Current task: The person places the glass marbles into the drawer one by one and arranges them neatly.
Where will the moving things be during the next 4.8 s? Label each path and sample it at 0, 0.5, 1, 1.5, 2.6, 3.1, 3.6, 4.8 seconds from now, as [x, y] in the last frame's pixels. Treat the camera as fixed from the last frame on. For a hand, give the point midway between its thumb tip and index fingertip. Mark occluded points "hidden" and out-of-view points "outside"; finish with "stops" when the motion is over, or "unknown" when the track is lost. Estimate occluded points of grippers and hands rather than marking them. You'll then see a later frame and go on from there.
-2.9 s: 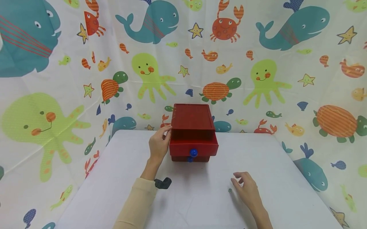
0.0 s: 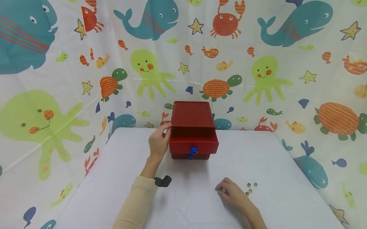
dark teal glass marble: [217, 190] [218, 188] [221, 182] [220, 176] [214, 147] [212, 138] hidden hidden
right hand: [214, 192] [215, 191] [216, 185] [217, 179] [211, 149] [208, 140] [209, 139] [215, 143]

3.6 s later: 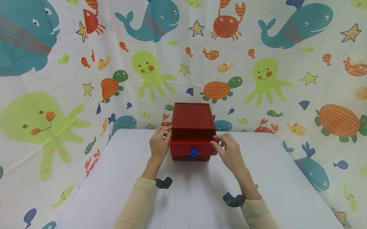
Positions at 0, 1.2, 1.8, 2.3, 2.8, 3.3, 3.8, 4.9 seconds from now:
right hand: [209, 141] [215, 144] [221, 146] [226, 150] [231, 153] [235, 157] [236, 163] [242, 176]

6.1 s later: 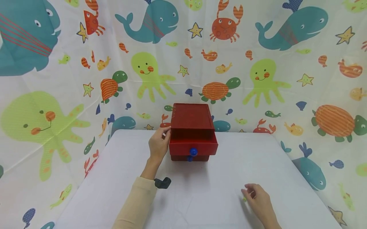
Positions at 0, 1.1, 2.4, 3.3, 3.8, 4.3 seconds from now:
yellow glass marble: [244, 200] hidden [246, 199] [245, 190] [244, 184] [241, 179]
right hand: [242, 190] [241, 200] [243, 201] [243, 192] [242, 186] [239, 180]

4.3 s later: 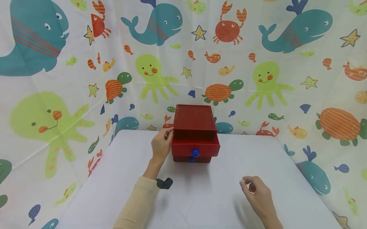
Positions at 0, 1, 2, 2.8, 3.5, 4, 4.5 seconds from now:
yellow glass marble: [243, 181] [238, 168] [229, 154] [218, 145] [213, 140] hidden hidden
right hand: [241, 183] [235, 169] [225, 156] [214, 147] [209, 142] [208, 141] [212, 142]

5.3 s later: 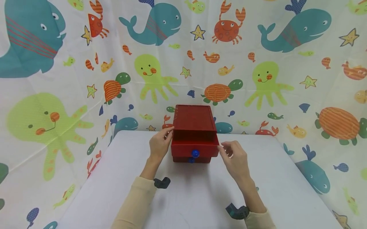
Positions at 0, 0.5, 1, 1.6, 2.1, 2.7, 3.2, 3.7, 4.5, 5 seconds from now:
right hand: [217, 147] [221, 150] [225, 151] [232, 155] [237, 157] [242, 160] [251, 162] [257, 169] [259, 179] [258, 185]

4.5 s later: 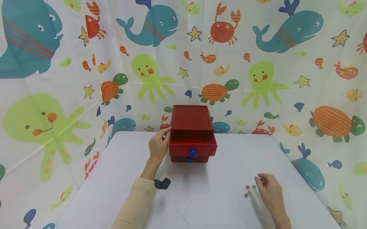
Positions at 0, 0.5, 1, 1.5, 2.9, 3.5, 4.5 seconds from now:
green glass marble: [254, 187] [254, 187] [254, 187] [254, 187] [255, 186] [256, 184] [249, 166]
right hand: [256, 177] [255, 184] [254, 185] [253, 187] [253, 188] [254, 184] [248, 167]

